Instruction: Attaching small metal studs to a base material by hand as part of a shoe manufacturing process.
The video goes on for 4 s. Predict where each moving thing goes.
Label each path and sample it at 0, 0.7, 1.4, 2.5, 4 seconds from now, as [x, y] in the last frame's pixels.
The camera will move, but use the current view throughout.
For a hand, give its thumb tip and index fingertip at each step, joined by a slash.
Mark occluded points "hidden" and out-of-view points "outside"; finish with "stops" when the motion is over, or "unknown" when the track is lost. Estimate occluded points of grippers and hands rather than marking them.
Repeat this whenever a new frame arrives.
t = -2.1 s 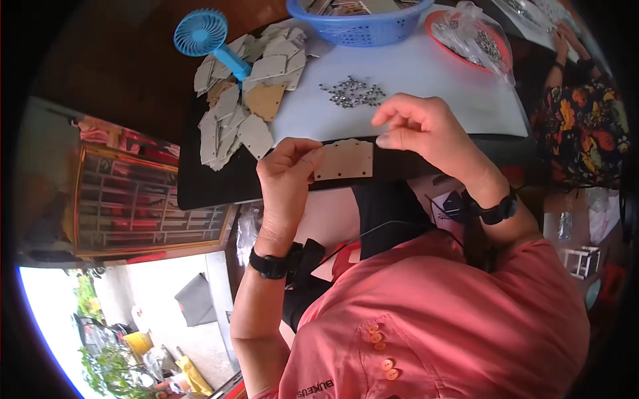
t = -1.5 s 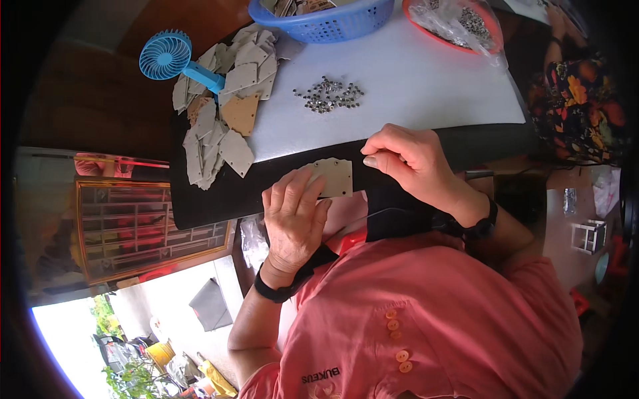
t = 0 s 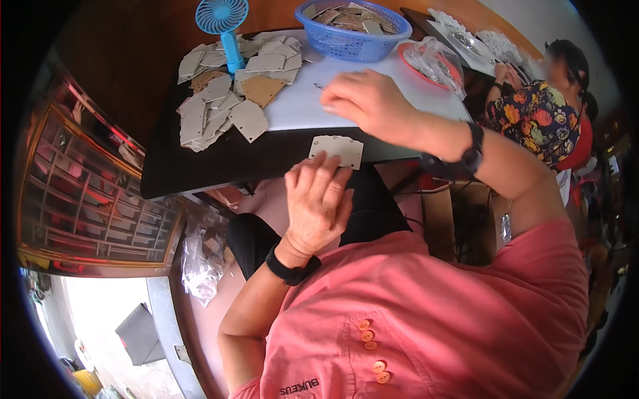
grey-faced cardboard piece with studs: [336, 153] [344, 155] [337, 154] [372, 117] [389, 30]
left hand: [347, 196]/[353, 172] [333, 125]/[342, 91] [357, 95]/[360, 43] [268, 137]/[265, 119] [270, 144]/[261, 122]
right hand: [330, 110]/[329, 104] [357, 177]/[351, 164] [357, 176]/[349, 163] [389, 114]/[386, 114] [487, 45]/[463, 19]

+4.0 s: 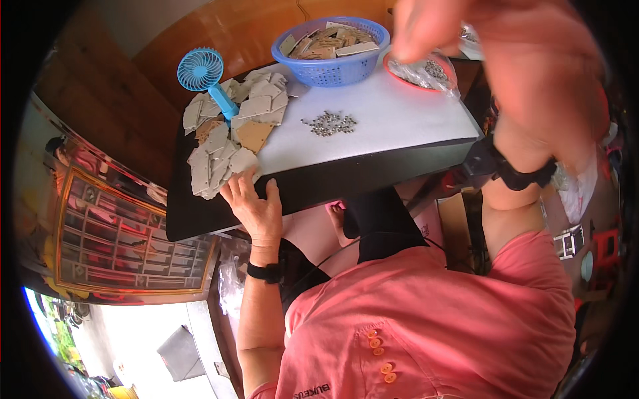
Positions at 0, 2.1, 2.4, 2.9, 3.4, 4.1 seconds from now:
left hand: [268, 185]/[255, 169] [216, 186]/[200, 145] [327, 176]/[326, 161] [324, 180]/[324, 167] stops
right hand: [405, 65]/[374, 40] [457, 79]/[456, 63] [445, 70]/[444, 71] [436, 70]/[437, 66] [409, 55]/[408, 57] [409, 55]/[406, 59]

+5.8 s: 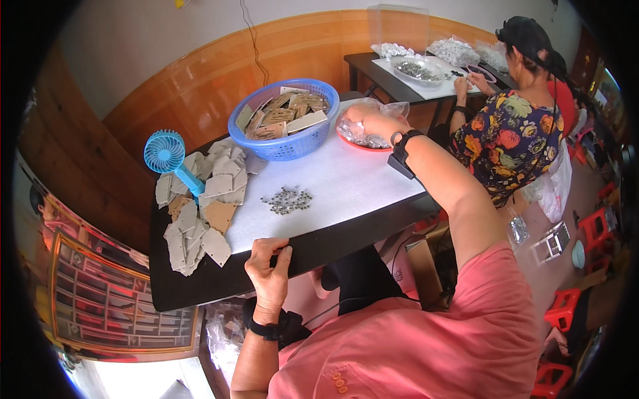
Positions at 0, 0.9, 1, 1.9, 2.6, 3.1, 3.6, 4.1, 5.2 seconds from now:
handful of small metal studs: hidden [363, 119] [363, 119] [369, 107] [340, 152] [334, 157] [330, 163] [328, 168] [326, 181]
left hand: [288, 250]/[286, 242] [287, 250]/[286, 243] [287, 250]/[286, 242] [287, 249]/[285, 242] [291, 244]/[287, 236] [333, 206]/[325, 183] [338, 204]/[314, 183] unknown
right hand: [353, 129]/[349, 123] [355, 123]/[350, 118] [354, 122]/[350, 117] [364, 97]/[361, 97] [335, 139]/[333, 138] [325, 144]/[324, 142] [321, 152]/[320, 149] [322, 153]/[320, 150] [320, 168]/[314, 163]

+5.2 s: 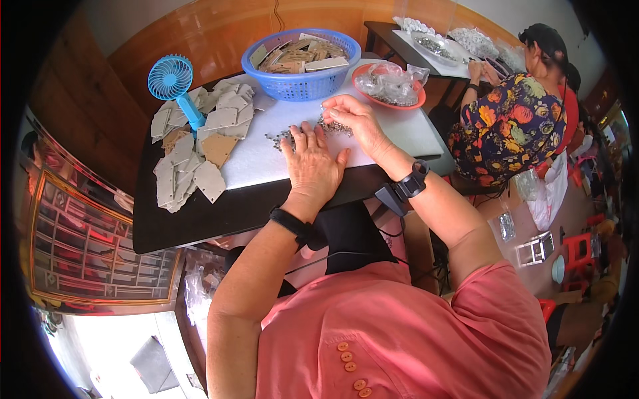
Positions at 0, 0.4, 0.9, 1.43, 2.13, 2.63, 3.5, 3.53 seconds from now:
right hand: [331, 111]/[325, 106] [337, 115]/[329, 111] [335, 119]/[324, 111] [336, 126]/[325, 115] [371, 107]/[361, 105] [375, 112]/[365, 101] [371, 103]/[362, 98] [371, 104]/[362, 99]

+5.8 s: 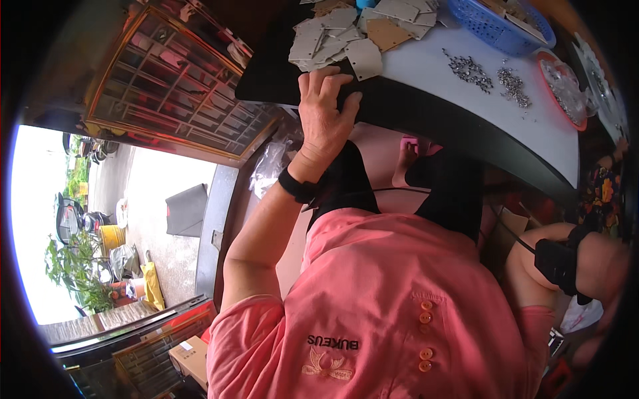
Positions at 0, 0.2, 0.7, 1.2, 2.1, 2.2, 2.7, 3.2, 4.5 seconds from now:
grey cardboard piece with holes: [364, 59] [364, 59] [363, 58] [360, 58] [423, 95] [436, 102] [455, 93] [449, 92] [452, 98]
brown cardboard piece with holes: [387, 34] [387, 34] [387, 34] [387, 34] [387, 34] [387, 34] [384, 36] [373, 68] [431, 119]
left hand: [355, 97]/[349, 80] [373, 89]/[359, 69] [376, 92]/[364, 66] [367, 81]/[360, 68] [384, 84]/[384, 81] [379, 71]/[375, 65] [377, 45]/[376, 36] [354, 68]/[359, 65] [408, 101]/[420, 92]
right hand: [612, 257]/[612, 252] [615, 273]/[615, 268] unknown

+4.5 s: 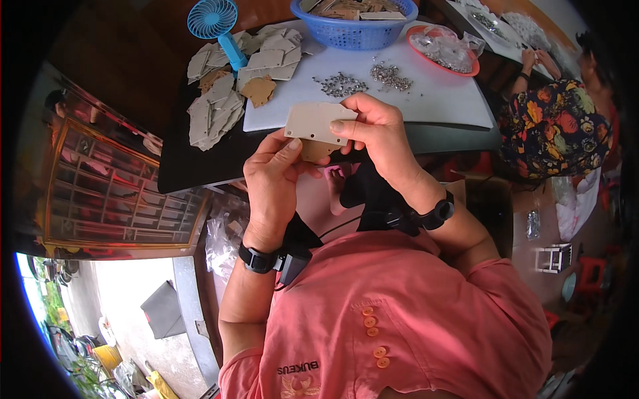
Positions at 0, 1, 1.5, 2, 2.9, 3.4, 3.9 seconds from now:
grey cardboard piece with holes: [319, 123] [330, 136] [328, 151] [332, 142] [326, 133] [340, 137] [343, 140]
brown cardboard piece with holes: [316, 148] [288, 133] [319, 163] [325, 169] [321, 134] [341, 156] [341, 159]
left hand: [292, 141]/[301, 127] [268, 144]/[278, 135] [296, 141]/[311, 131] [305, 131]/[318, 131] [303, 142]/[305, 127] [321, 146]/[316, 129] [323, 144]/[320, 131]
right hand: [336, 124]/[337, 117] [348, 142]/[345, 129] [338, 149]/[331, 137] [341, 139]/[336, 125] [334, 130]/[334, 115] [350, 130]/[349, 118] [359, 131]/[355, 126]

